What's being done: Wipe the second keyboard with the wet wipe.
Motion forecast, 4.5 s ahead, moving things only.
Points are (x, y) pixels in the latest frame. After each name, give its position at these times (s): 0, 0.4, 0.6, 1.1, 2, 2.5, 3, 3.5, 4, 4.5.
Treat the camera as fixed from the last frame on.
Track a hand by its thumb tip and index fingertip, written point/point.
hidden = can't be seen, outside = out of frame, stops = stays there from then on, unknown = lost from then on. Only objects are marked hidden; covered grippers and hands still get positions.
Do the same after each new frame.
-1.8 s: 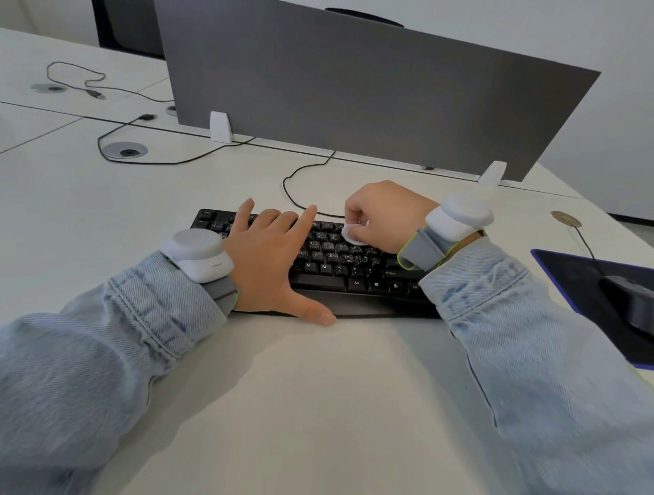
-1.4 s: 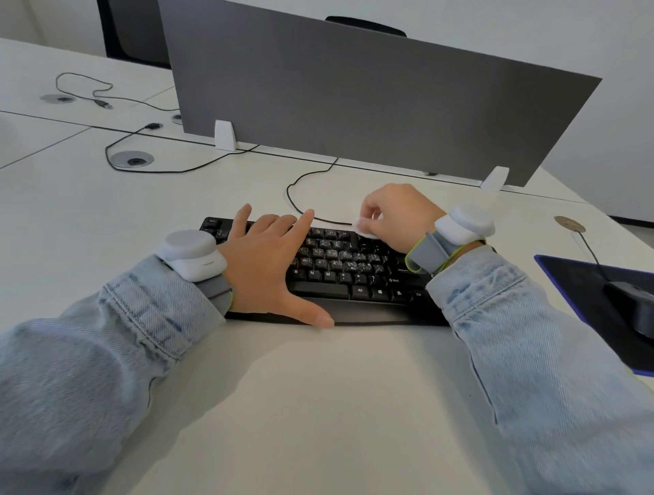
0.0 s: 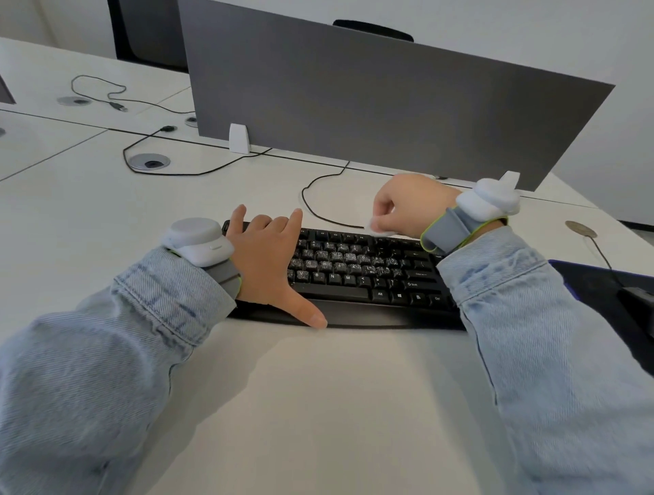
white wet wipe: (379, 229) (369, 236) (361, 234) (349, 235) (343, 230) (365, 220) (388, 245) (401, 258) (409, 248) (392, 259)
left hand: (325, 321)/(298, 209) (326, 320)/(298, 211) (327, 321)/(298, 211) (325, 323)/(297, 212) (326, 321)/(298, 212) (325, 321)/(306, 213) (328, 323)/(309, 213) (334, 326)/(318, 214) stops
right hand: (374, 222)/(383, 226) (364, 226)/(372, 228) (354, 226)/(361, 227) (340, 224)/(349, 226) (341, 215)/(347, 219) (358, 210)/(368, 214) (377, 233)/(385, 235) (392, 253)/(398, 256) (407, 241)/(408, 243) (394, 247)/(390, 252)

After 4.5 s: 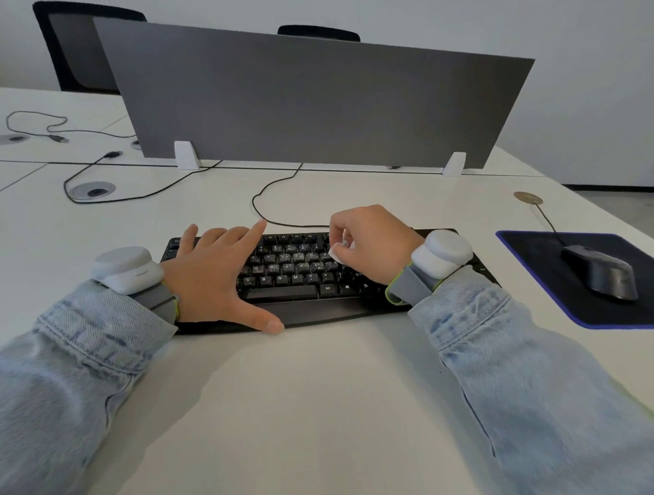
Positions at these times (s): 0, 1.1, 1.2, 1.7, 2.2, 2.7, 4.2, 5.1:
white wet wipe: (338, 252) (348, 252) (352, 247) (350, 255) (351, 257) (334, 241) (344, 261) (334, 253)
left hand: (281, 326)/(263, 217) (301, 317)/(279, 220) (300, 317)/(279, 219) (300, 318)/(278, 220) (304, 315)/(278, 221) (307, 308)/(279, 223) (303, 299)/(277, 222) (303, 296)/(277, 222)
right hand: (337, 240)/(335, 245) (348, 238)/(344, 247) (352, 233)/(349, 241) (347, 249)/(349, 254) (346, 249)/(348, 254) (333, 225)/(330, 232) (332, 258)/(332, 256) (323, 253)/(321, 261)

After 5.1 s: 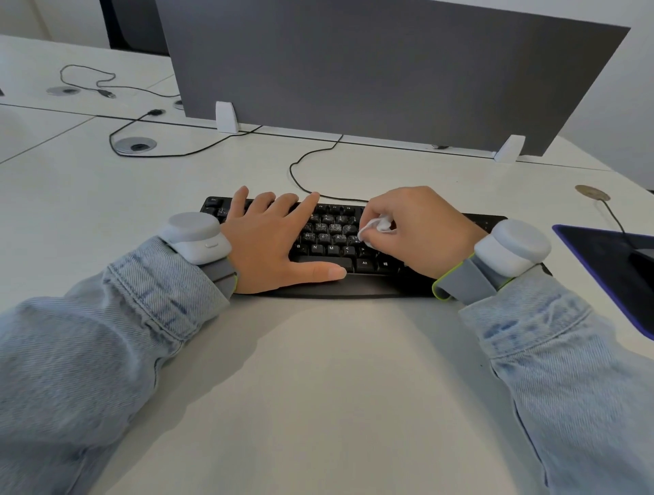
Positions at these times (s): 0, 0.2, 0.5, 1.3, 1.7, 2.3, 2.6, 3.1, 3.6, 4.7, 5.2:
white wet wipe: (375, 227) (381, 233) (376, 227) (384, 220) (380, 199) (362, 207) (363, 205) (378, 198) (306, 195) (363, 206) (353, 205)
left hand: (340, 267)/(316, 190) (339, 272)/(317, 190) (339, 272)/(317, 191) (337, 287)/(316, 191) (317, 304)/(306, 185) (327, 300)/(318, 182) (315, 293)/(307, 177) (285, 258)/(267, 174) (289, 256)/(271, 175) (292, 249)/(276, 182) (292, 241)/(271, 181)
right hand: (364, 226)/(360, 234) (366, 235)/(365, 239) (368, 220)/(369, 231) (370, 215)/(374, 221) (376, 192)/(374, 196) (361, 198)/(360, 202) (365, 197)/(364, 202) (382, 192)/(380, 201) (303, 188)/(304, 198) (363, 195)/(365, 200) (351, 192)/(353, 196)

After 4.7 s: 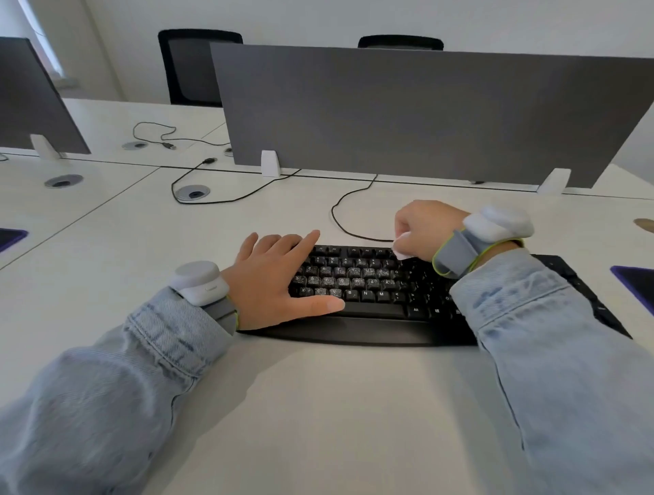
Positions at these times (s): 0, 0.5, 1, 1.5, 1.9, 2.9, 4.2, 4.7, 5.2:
white wet wipe: (402, 250) (391, 248) (373, 231) (338, 241) (341, 237) (284, 243) (321, 238) (321, 228) (302, 236)
left hand: (336, 299)/(319, 229) (336, 291)/(314, 228) (329, 287)/(308, 228) (304, 281)/(286, 228) (300, 276)/(279, 239) (297, 275)/(258, 260) (298, 275)/(274, 249) (299, 276)/(264, 258) (288, 273)/(248, 264)
right hand: (402, 239)/(404, 244) (390, 237)/(391, 240) (365, 225)/(367, 228) (336, 235)/(338, 239) (337, 231)/(337, 234) (274, 242)/(279, 246) (317, 233)/(320, 239) (315, 224)/(319, 229) (298, 229)/(301, 235)

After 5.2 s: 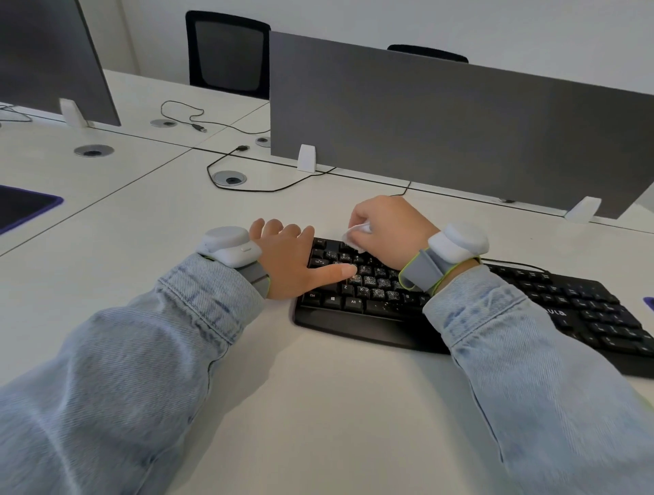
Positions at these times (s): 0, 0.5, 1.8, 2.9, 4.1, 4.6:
white wet wipe: (356, 235) (327, 233) (334, 238) (341, 223) (343, 242) (332, 248)
left hand: (352, 270)/(299, 257) (339, 267)/(288, 254) (345, 273)/(292, 258) (353, 278)/(317, 257) (361, 275)/(339, 250) (355, 273)/(325, 261)
right hand: (353, 227)/(354, 233) (326, 226)/(328, 237) (333, 231)/(334, 239) (338, 215)/(336, 220) (343, 231)/(341, 238) (328, 247)/(321, 249)

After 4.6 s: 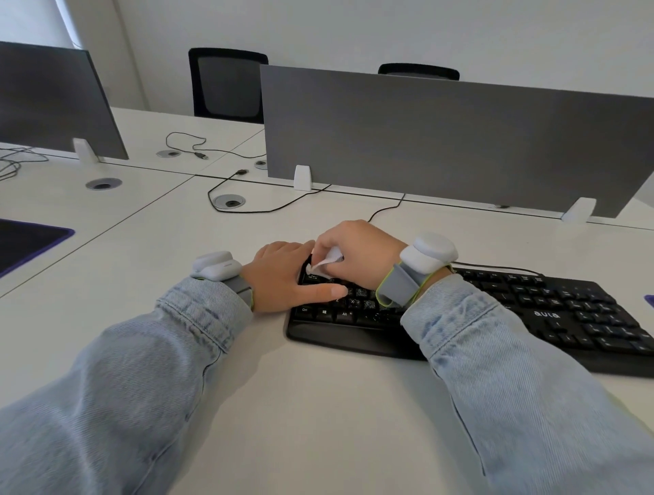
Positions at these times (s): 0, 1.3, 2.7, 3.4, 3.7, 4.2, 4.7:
white wet wipe: (324, 263) (341, 262) (355, 264) (382, 256) (385, 265) (398, 263) (390, 261)
left hand: (344, 286)/(319, 276) (353, 296)/(328, 267) (352, 297)/(329, 245) (356, 306)/(335, 246) (364, 310)/(340, 248) (372, 309)/(343, 245) (373, 317)/(346, 248)
right hand: (319, 262)/(314, 264) (330, 260)/(340, 260) (349, 259)/(357, 262) (374, 252)/(385, 253) (381, 256)/(387, 263) (399, 252)/(398, 261) (393, 250)/(394, 259)

